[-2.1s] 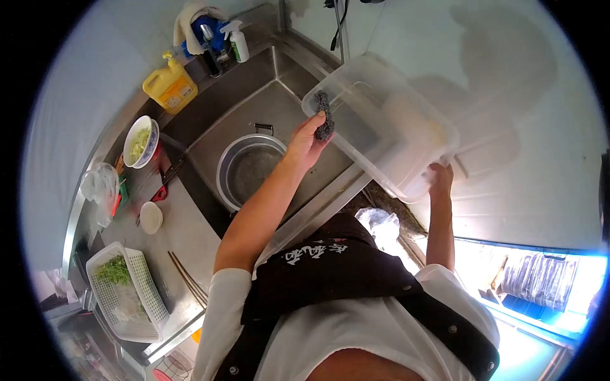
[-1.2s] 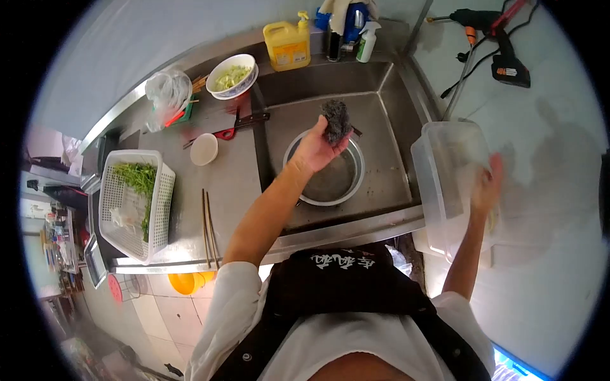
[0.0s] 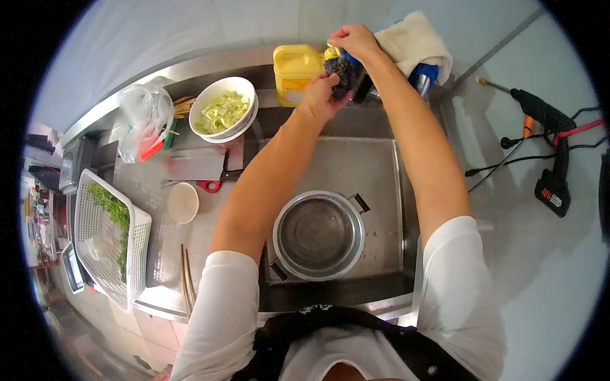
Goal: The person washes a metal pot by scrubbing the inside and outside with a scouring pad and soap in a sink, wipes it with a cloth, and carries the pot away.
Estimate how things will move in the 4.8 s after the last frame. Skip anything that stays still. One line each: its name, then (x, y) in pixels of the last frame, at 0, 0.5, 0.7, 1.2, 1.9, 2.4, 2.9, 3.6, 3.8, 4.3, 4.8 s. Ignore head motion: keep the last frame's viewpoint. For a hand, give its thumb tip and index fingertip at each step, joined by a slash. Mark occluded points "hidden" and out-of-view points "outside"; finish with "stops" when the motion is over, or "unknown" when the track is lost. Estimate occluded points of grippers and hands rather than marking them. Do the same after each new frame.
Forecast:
metal pot with black handles: (318, 235) (318, 235) (318, 235) (318, 234) (322, 230) (324, 235) (334, 248) (339, 246) (338, 248) (336, 242) (337, 240)
steel wool scouring pad: (340, 76) (324, 109) (322, 174) (325, 214) hidden hidden hidden hidden hidden hidden hidden
left hand: (338, 76)/(336, 71) (319, 112)/(322, 104) (313, 184)/(315, 179) (279, 271)/(272, 267) (283, 257)/(283, 262) (292, 252)/(289, 255) (304, 254)/(301, 254) (307, 248)/(305, 252) (301, 250)/(299, 252) stops
right hand: (327, 42)/(331, 39) (342, 62)/(348, 56) (325, 179)/(319, 176) (324, 227)/(322, 218) (334, 241)/(334, 237) (324, 266)/(320, 263) (330, 257)/(325, 256) (343, 251)/(338, 250) (342, 245)/(337, 241) (318, 259)/(318, 257) (351, 245)/(352, 244)

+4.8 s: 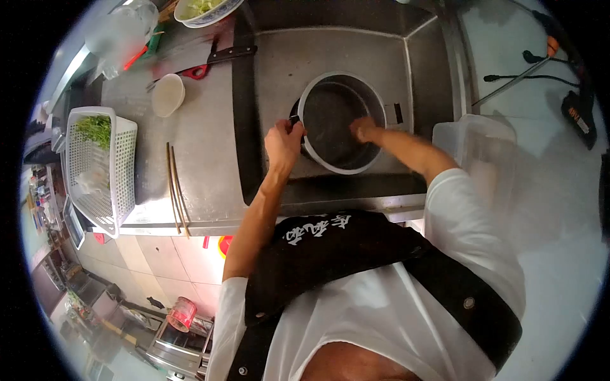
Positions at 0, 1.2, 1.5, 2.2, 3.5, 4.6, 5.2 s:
metal pot with black handles: (340, 123) (343, 136) (344, 133) (347, 134) (344, 142) (335, 141) (335, 140)
steel wool scouring pad: hidden (332, 103) hidden hidden (342, 110) (341, 112) (329, 104)
left hand: (300, 123)/(294, 128) (292, 144)/(291, 151) (294, 141)/(293, 150) (304, 135)/(303, 142) (296, 141)/(293, 145) (280, 146)/(278, 152) (282, 146)/(277, 152)
right hand: (357, 134)/(358, 134) (328, 109)/(326, 109) (309, 126)/(311, 126) (333, 156)/(332, 156) (341, 127)/(339, 122) (338, 116)/(337, 115) (336, 120)/(337, 117)

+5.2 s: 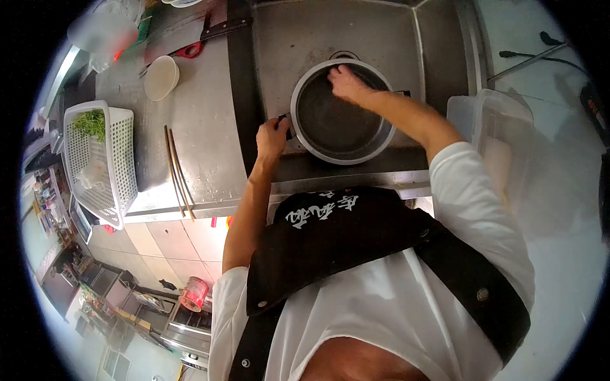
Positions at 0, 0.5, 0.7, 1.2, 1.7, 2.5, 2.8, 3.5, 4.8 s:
steel wool scouring pad: (335, 74) (340, 81) (337, 85) (327, 96) (317, 107) (351, 86) (351, 86) (350, 85) hidden
left hand: (285, 120)/(281, 126) (286, 124)/(281, 129) (287, 124)/(283, 132) (289, 128)/(286, 131) (291, 132)/(287, 131) (293, 122)/(288, 122) (304, 109)/(298, 112) (300, 115)/(293, 116) (301, 119)/(295, 126)
right hand: (343, 91)/(343, 88) (337, 91)/(336, 85) (353, 130)/(352, 129) (367, 121)/(368, 117) (313, 98)/(312, 101) (355, 105)/(355, 101) (369, 122)/(365, 116) (343, 78)/(340, 80) (335, 136)/(331, 133)

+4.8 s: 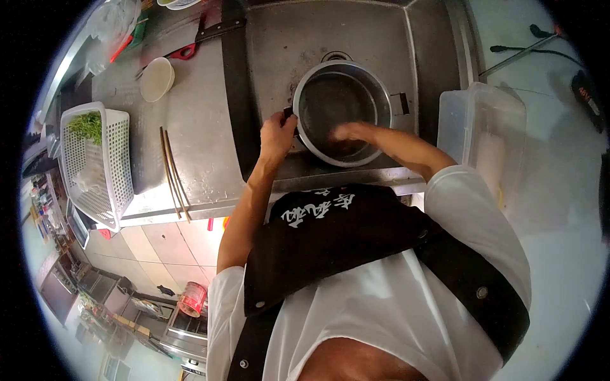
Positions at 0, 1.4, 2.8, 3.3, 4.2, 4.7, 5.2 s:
metal pot with black handles: (341, 113) (332, 94) (334, 80) (321, 95) hidden hidden hidden
steel wool scouring pad: hidden hidden (317, 73) (296, 109) hidden hidden hidden
left hand: (294, 117)/(289, 124) (333, 72)/(323, 73) (226, 245)/(226, 238) (236, 249)/(238, 245) (241, 241)/(240, 244) (241, 241)/(242, 244) (252, 233)/(242, 240)
right hand: (329, 135)/(325, 132) (306, 91)/(314, 80) (312, 81)/(310, 71) (287, 116)/(298, 99) (293, 147)/(305, 132) (320, 131)/(333, 114) (311, 140)/(319, 122)

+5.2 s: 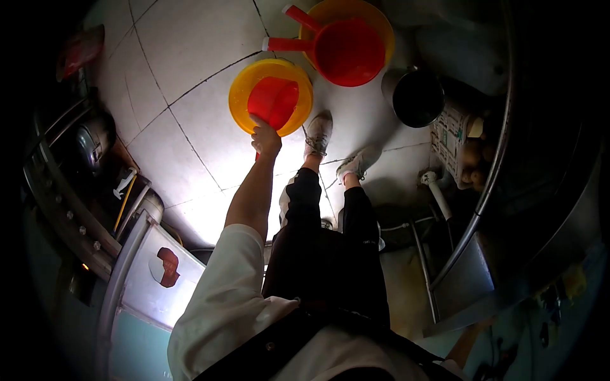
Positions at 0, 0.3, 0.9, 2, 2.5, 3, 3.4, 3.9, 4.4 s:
steel wool scouring pad: hidden hidden (500, 296) (510, 273) (522, 268) hidden hidden hidden hidden
red plastic water scoop: (273, 103) (268, 108) (345, 353) (551, 330) (543, 339) hidden (277, 282) (269, 139) (289, 115)
left hand: (273, 130)/(249, 116) (271, 130)/(263, 128) (290, 343)/(264, 307) (539, 342)/(550, 335) (526, 357)/(531, 348) outside (294, 288)/(302, 275) (281, 145)/(287, 144) (278, 134)/(279, 137)
right hand: (492, 305)/(497, 299) (485, 305)/(494, 299) (500, 300)/(498, 297) (511, 276)/(511, 271) (522, 269)/(524, 263) (490, 276)/(494, 270) (495, 271)/(499, 263) (489, 279)/(493, 275) (490, 289)/(491, 283)

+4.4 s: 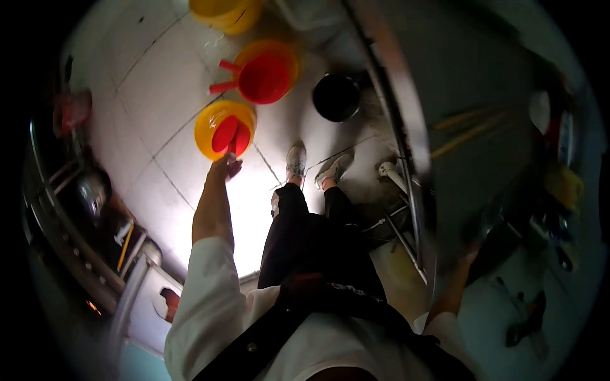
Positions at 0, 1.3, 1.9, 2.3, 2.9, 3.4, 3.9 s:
metal pot with black handles: hidden (481, 217) (482, 223) (480, 221) (478, 227) (501, 226) (501, 224)
steel wool scouring pad: hidden (474, 196) (490, 209) (500, 220) (435, 204) (460, 211) hidden
left hand: (228, 150)/(231, 153) (477, 222)/(470, 220) (495, 213)/(490, 205) (490, 209)/(487, 202) (489, 219)/(481, 213) (520, 238)/(519, 229) (519, 231)/(513, 225)
right hand: (471, 235)/(471, 230) (477, 198)/(476, 190) (455, 210)/(451, 204) (494, 226)/(503, 216) (445, 197)/(443, 191) (461, 218)/(460, 210) (472, 224)/(471, 219)

